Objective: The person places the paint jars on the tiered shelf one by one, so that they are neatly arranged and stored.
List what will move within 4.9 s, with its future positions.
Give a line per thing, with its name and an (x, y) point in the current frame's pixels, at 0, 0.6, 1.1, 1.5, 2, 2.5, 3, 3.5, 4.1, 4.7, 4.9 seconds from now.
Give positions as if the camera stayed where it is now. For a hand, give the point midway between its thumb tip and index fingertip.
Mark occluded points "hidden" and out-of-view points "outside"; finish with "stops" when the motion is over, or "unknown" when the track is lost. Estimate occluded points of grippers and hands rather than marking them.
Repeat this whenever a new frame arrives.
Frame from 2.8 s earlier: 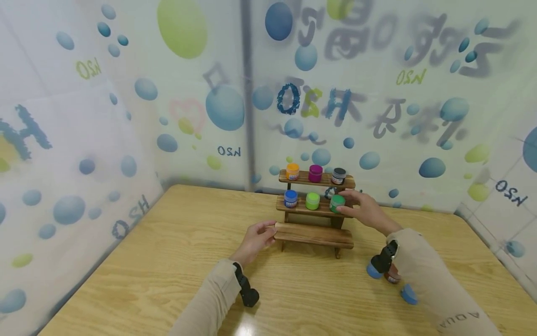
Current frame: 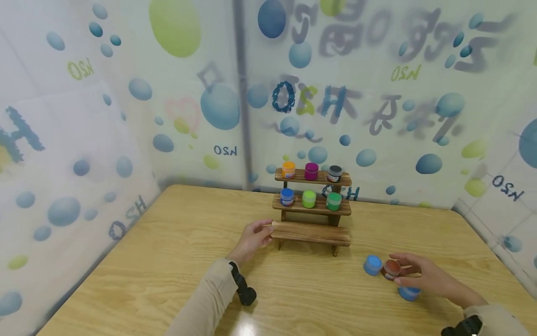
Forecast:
light blue paint jar: (409, 292) (409, 292) (409, 289) (409, 287) (409, 283) (409, 274) (409, 270) (408, 263) (408, 262) (407, 260) (408, 254)
right hand: (390, 266) (396, 272) (398, 274) (398, 274) (398, 274) (398, 268) (398, 263) (396, 256) (401, 258) (401, 254) (403, 248)

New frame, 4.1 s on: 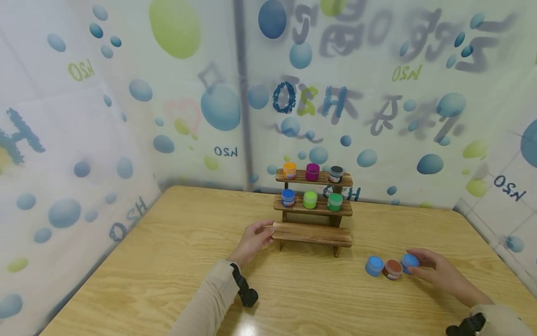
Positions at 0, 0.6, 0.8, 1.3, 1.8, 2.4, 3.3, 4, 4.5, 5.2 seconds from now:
light blue paint jar: (409, 263) (409, 260) (409, 255) (394, 242) (365, 238) (331, 236) (296, 229) (287, 229) stops
right hand: (402, 259) (403, 254) (404, 248) (390, 238) (359, 234) (326, 232) (289, 226) (280, 224) (282, 224) (300, 228)

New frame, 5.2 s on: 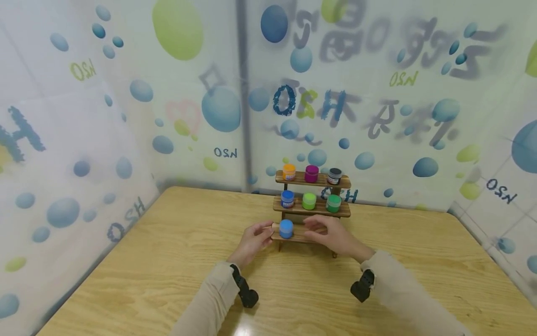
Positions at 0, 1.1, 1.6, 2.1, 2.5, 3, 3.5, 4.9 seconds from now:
brown paint jar: (389, 270) (389, 270) (389, 270) (389, 269) (390, 269) (390, 269) (394, 261) (347, 236)
right hand: (299, 228) (368, 240) (384, 253) (385, 262) (383, 266) (382, 266) (386, 259) (340, 236)

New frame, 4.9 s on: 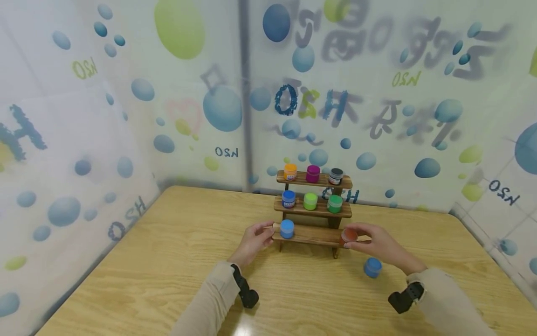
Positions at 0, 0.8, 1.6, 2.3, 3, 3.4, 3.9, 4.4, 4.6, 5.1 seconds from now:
brown paint jar: (348, 237) (320, 230) (310, 229) stops
right hand: (341, 236) (311, 230) (302, 227) (302, 228) (310, 229) (329, 231) (351, 237) (364, 248) (366, 252) (365, 260)

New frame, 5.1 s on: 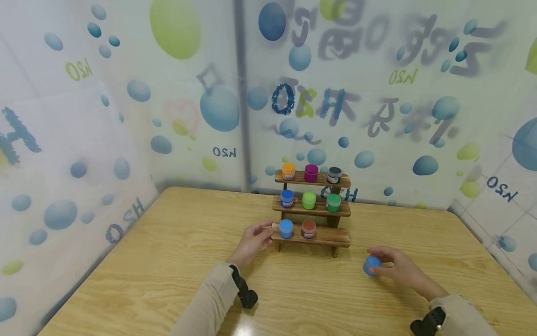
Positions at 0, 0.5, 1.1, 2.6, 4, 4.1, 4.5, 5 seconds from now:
light blue paint jar: (372, 266) (372, 265) (371, 264) (356, 240) (335, 233) stops
right hand: (364, 259) (364, 262) (364, 261) (349, 237) (327, 232) stops

